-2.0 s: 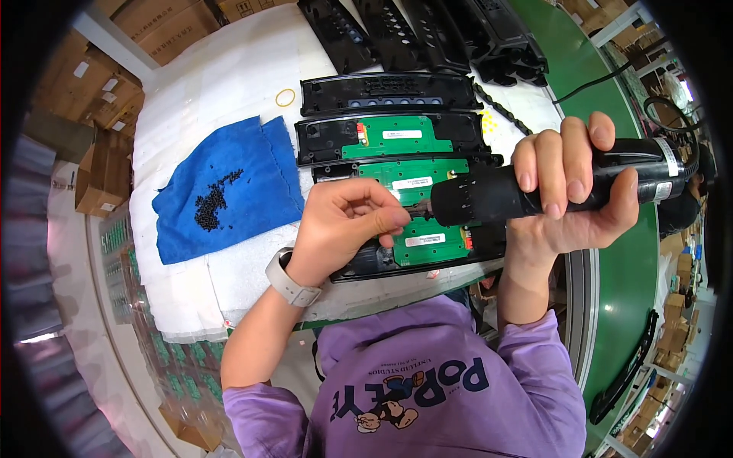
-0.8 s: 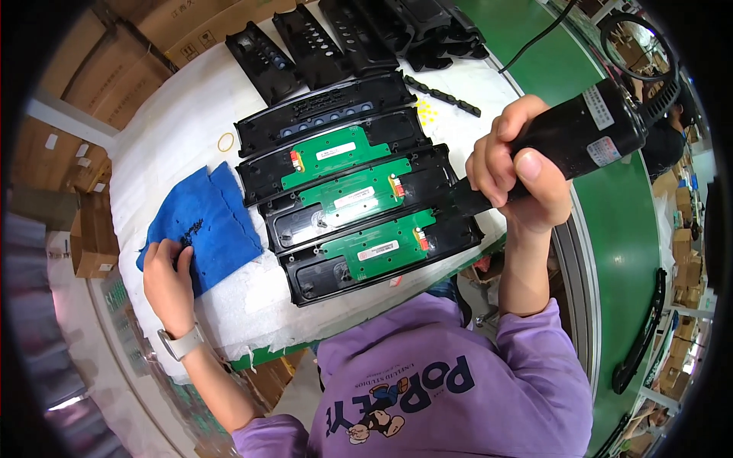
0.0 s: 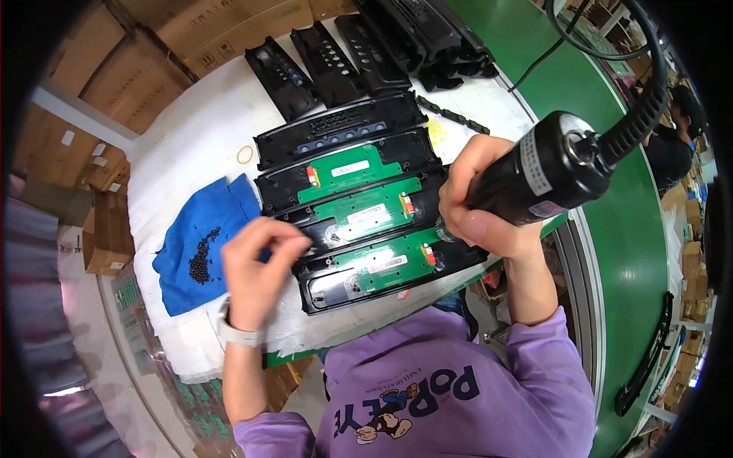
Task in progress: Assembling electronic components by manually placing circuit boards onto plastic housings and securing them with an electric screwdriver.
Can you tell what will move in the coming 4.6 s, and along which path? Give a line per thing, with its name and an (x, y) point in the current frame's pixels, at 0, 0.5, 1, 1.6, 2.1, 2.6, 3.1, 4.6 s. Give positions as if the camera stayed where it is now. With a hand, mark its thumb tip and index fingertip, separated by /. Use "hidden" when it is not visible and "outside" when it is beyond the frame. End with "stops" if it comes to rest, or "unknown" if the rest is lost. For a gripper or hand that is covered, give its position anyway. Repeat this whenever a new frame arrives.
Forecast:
black electric screwdriver: (527, 177) (528, 205) (531, 188) (525, 187) (548, 223) (527, 259) (634, 213) (518, 154)
black housing with circuit board: (387, 267) (387, 267) (387, 267) (387, 267) (393, 263) (392, 263) (398, 240) (373, 223)
black housing with circuit board: (364, 215) (364, 215) (364, 215) (364, 215) (364, 215) (364, 215) (364, 215) (400, 183)
left hand: (301, 241)/(295, 239) (390, 257)/(384, 253) (379, 260)/(375, 258) (392, 281)/(380, 248) (391, 302)/(391, 259) (388, 300)/(386, 263) (376, 263)/(375, 244) (295, 233)/(274, 212)
right hand: (459, 223)/(465, 194) (463, 244)/(464, 208) (606, 193)/(564, 150) (583, 170)/(534, 140) (506, 271)/(486, 210) (423, 312)/(445, 273) (641, 243)/(622, 157) (432, 183)/(441, 147)

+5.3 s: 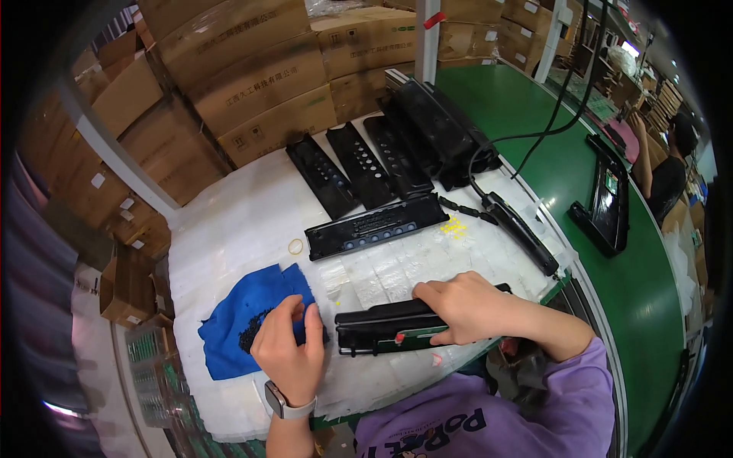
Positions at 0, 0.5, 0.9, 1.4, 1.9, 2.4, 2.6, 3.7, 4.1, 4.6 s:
black housing with circuit board: (421, 332) (651, 270) (649, 320) stops
black housing with circuit board: (412, 318) (648, 267) (651, 313) (651, 313) (651, 313) hidden hidden hidden hidden hidden
black housing with circuit board: (407, 309) (644, 266) (648, 310) (648, 310) (648, 310) hidden hidden hidden hidden hidden
black plastic housing: (376, 227) (376, 227) (376, 227) (376, 227) (376, 227) (376, 227) (376, 227) (377, 254) (373, 276) (373, 276)
black plastic housing: hidden hidden hidden (427, 115) (380, 144) (385, 285) (385, 288) (394, 312) stops
black plastic housing: hidden hidden hidden hidden (371, 156) (381, 319) (385, 334) (418, 333) (419, 345) (415, 354)
black plastic housing: (323, 177) (323, 177) (323, 177) (323, 177) (323, 177) (323, 177) (323, 177) (323, 177) (323, 177) (311, 168)
left hand: (310, 310)/(298, 302) (324, 314)/(319, 311) (343, 313)/(340, 313) (346, 313)/(342, 315) (344, 315)/(340, 306) (371, 337)/(370, 315) (381, 359)/(383, 340) (427, 358)/(419, 343) (427, 367)/(419, 343) (384, 335)/(360, 304)
right hand: (438, 338)/(426, 298) (648, 263)/(659, 260) (621, 231)/(624, 224) (416, 157)/(418, 148) (419, 186)/(429, 179) (436, 296)/(435, 281) (435, 298)/(427, 275) (417, 267)/(396, 267) (377, 241)/(373, 238) (322, 205)/(324, 200)

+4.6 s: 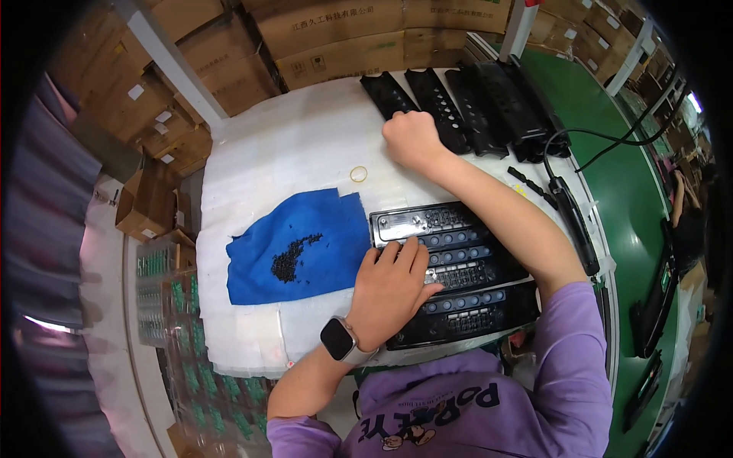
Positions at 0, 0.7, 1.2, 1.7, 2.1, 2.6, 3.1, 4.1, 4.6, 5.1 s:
black plastic housing: (392, 101) (437, 173) stops
clear plastic tray: (200, 355) (200, 355) (200, 355) (200, 355) (200, 355) (211, 379) (178, 449) (302, 408) (287, 410) (287, 410)
left hand: (437, 288)/(422, 249) (420, 275)/(414, 248) (289, 288)/(284, 284) (275, 295)/(272, 292) (212, 380)/(205, 377) (276, 404)/(257, 404) (221, 455)/outside (300, 408)/(312, 399) (302, 403)/(306, 401) (269, 418)/(256, 421)
right hand: (396, 140)/(399, 136) (503, 188)/(502, 184) (500, 200)/(497, 192) (502, 199)/(498, 191) (505, 190)/(503, 186) (506, 180)/(506, 176) (504, 177)/(505, 174) (510, 168)/(510, 165) (511, 170)/(508, 166) (510, 175)/(509, 172)

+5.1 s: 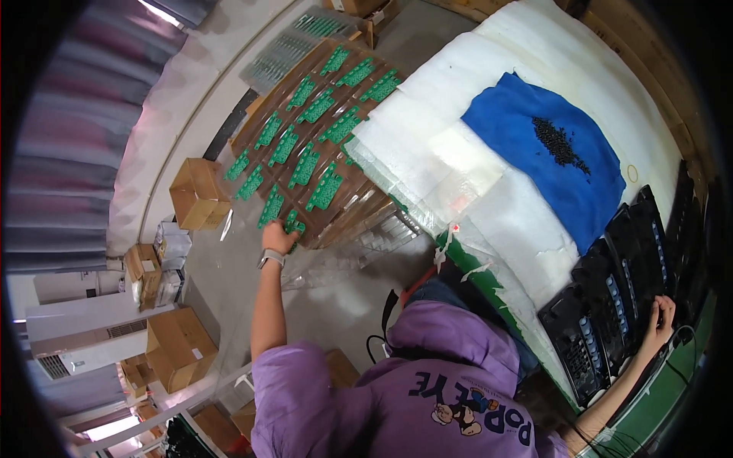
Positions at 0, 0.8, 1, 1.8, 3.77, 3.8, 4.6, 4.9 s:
green circuit board: (293, 223) (326, 192) (302, 164) (265, 206) (692, 253) (683, 247) (652, 257) (655, 254)
green circuit board: (324, 188) (335, 185) (302, 166) (265, 208) (674, 228) (668, 222) (658, 219) (659, 216)
green circuit board: (304, 166) (304, 166) (289, 148) (261, 204) (677, 225) (671, 220) (661, 223) (663, 219)
green circuit board: (271, 206) (271, 206) (271, 206) (251, 191) hidden hidden (702, 235) (701, 230)
left hand: (296, 229)/(282, 221) (333, 183)/(323, 185) (298, 152)/(289, 154) (265, 193)/(262, 193) (678, 212)/(672, 216) (670, 208)/(665, 213) (654, 212)/(652, 210) (656, 211)/(653, 208)

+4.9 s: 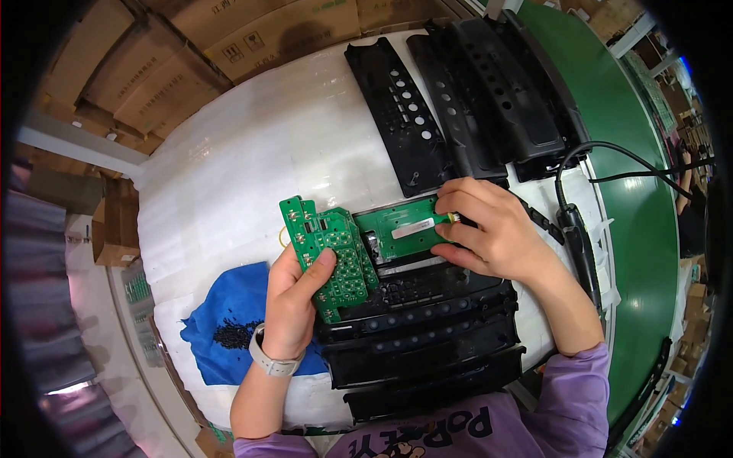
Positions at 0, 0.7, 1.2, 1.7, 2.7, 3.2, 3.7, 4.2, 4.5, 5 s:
green circuit board: (331, 258) (341, 289) (413, 249) (431, 353) (422, 340) (422, 353) stops
green circuit board: (336, 258) (348, 287) (297, 313) (313, 324) (321, 319) (320, 344) (354, 397) (417, 299) (421, 302) (412, 300)
green circuit board: (339, 258) (357, 307) (312, 343) (329, 351) (339, 341) (313, 379) (323, 398) (290, 392) (306, 381) (312, 374)
left hand: (329, 251)/(336, 230) (313, 260)/(338, 233) (270, 298)/(302, 266) (288, 308)/(320, 285) (297, 307)/(333, 277) (300, 329)/(318, 280) (318, 368)/(356, 305) (267, 331)/(301, 294) (283, 334)/(310, 291) (291, 334)/(310, 296)
right hand: (448, 253)/(453, 233) (370, 275)/(369, 263) (471, 251)/(464, 240) (457, 367)/(459, 370) (445, 361)/(442, 352) (382, 362)/(370, 358) (375, 375)/(350, 374) (457, 283)/(449, 264) (454, 286)/(447, 268) (478, 290)/(439, 292)

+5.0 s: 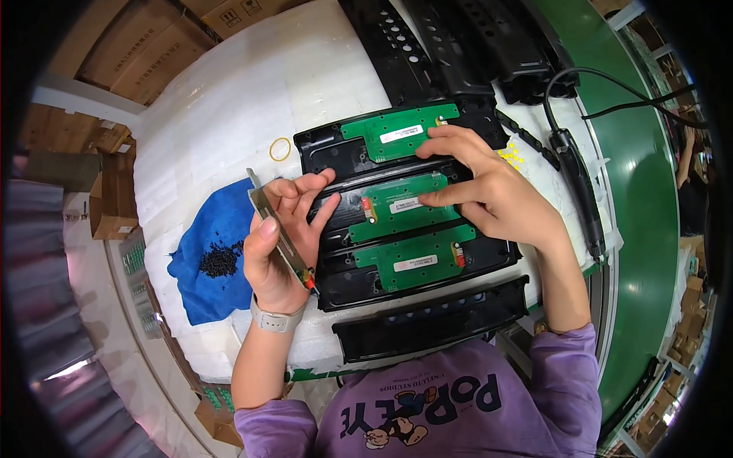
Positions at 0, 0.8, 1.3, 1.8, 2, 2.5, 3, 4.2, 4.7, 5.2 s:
black electric screwdriver: (580, 192) (580, 192) (580, 192) (580, 192) (580, 192) (580, 192) (580, 192) (601, 186) hidden (634, 74)
green circuit board: (281, 232) (260, 252) (408, 321) (430, 314) (429, 312) (428, 315) (424, 317) (434, 315) stops
small black screws: hidden hidden hidden hidden hidden hidden (214, 271) (274, 212) (376, 199) (355, 210)
left hand: (270, 223)/(294, 191) (233, 248)/(256, 184) (262, 326)/(300, 208) (270, 244)/(321, 204) (291, 236)/(326, 205) (209, 243)/(216, 224) (206, 284)/(205, 278) (265, 195)/(270, 220) (371, 183)/(390, 193) (380, 206)/(387, 195)
right hand: (473, 201)/(431, 198) (420, 243)/(407, 223) (460, 339)/(465, 335) (455, 327)/(456, 324) (450, 329)/(451, 318) (454, 327)/(456, 317) (451, 328)/(453, 315) (586, 192)/(588, 166) unknown

